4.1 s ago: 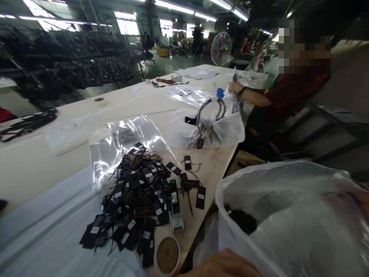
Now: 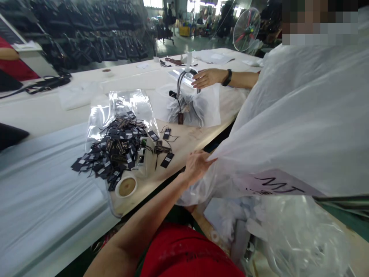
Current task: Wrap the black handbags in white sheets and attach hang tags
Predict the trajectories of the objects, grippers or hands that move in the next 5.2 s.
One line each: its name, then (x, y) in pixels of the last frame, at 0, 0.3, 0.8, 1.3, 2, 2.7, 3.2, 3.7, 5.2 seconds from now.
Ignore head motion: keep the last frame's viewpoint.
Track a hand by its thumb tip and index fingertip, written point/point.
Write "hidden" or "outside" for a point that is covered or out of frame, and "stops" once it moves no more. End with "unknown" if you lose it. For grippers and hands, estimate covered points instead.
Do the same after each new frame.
clear plastic bag with handwritten label: (294, 146) (281, 158) (260, 173) (244, 185) (244, 185) hidden hidden hidden hidden
black hang tag: (167, 160) (167, 160) (167, 160) (167, 160) (163, 149) (159, 145) hidden hidden hidden
left hand: (217, 160)/(213, 163) (252, 134)/(238, 127) (188, 186)/(190, 179) (129, 179)/(131, 175) (111, 170)/(116, 168) (116, 159)/(119, 158) (113, 164)/(116, 163) (113, 165)/(117, 164) (67, 219)/(56, 210)

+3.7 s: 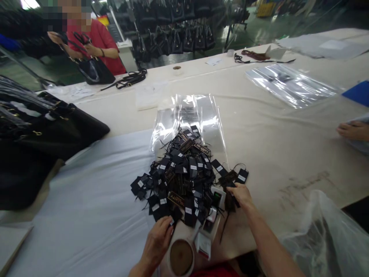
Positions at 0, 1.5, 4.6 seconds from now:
black handbag with gold emblem: (72, 131) (72, 131) (48, 160)
left hand: (172, 226)/(174, 220) (114, 253)/(108, 238) outside
right hand: (228, 187)/(229, 189) (165, 199)/(162, 190) (81, 236)/(91, 226)

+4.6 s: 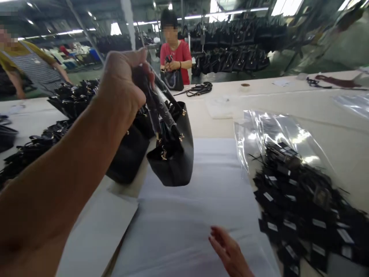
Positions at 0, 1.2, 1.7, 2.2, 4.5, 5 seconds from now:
black handbag with gold emblem: (172, 150) (193, 203) (189, 185) (189, 185) (199, 216) (196, 206)
white wrapping sheet: (187, 215) (187, 215) (187, 215) (193, 167) (199, 223) (178, 259)
left hand: (146, 58)/(145, 57) (221, 217)/(212, 181) unknown
right hand: (211, 242)/(210, 233) (234, 216)/(230, 214) (203, 149)/(204, 145) (201, 151)/(200, 153) outside outside

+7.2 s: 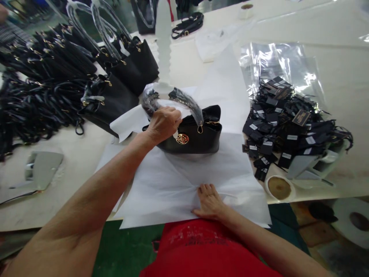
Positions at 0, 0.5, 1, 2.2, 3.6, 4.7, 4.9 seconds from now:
black handbag with gold emblem: (187, 132) (184, 134) (175, 116) stops
white wrapping sheet: (190, 173) (180, 169) (178, 152) (176, 134) (197, 142) (177, 136) (176, 135)
right hand: (194, 210)/(197, 193) (190, 171)/(184, 171) (182, 119)/(175, 116) (182, 139)/(173, 128) (339, 183)/(325, 184) (179, 129)/(181, 136) (180, 126)/(181, 135)

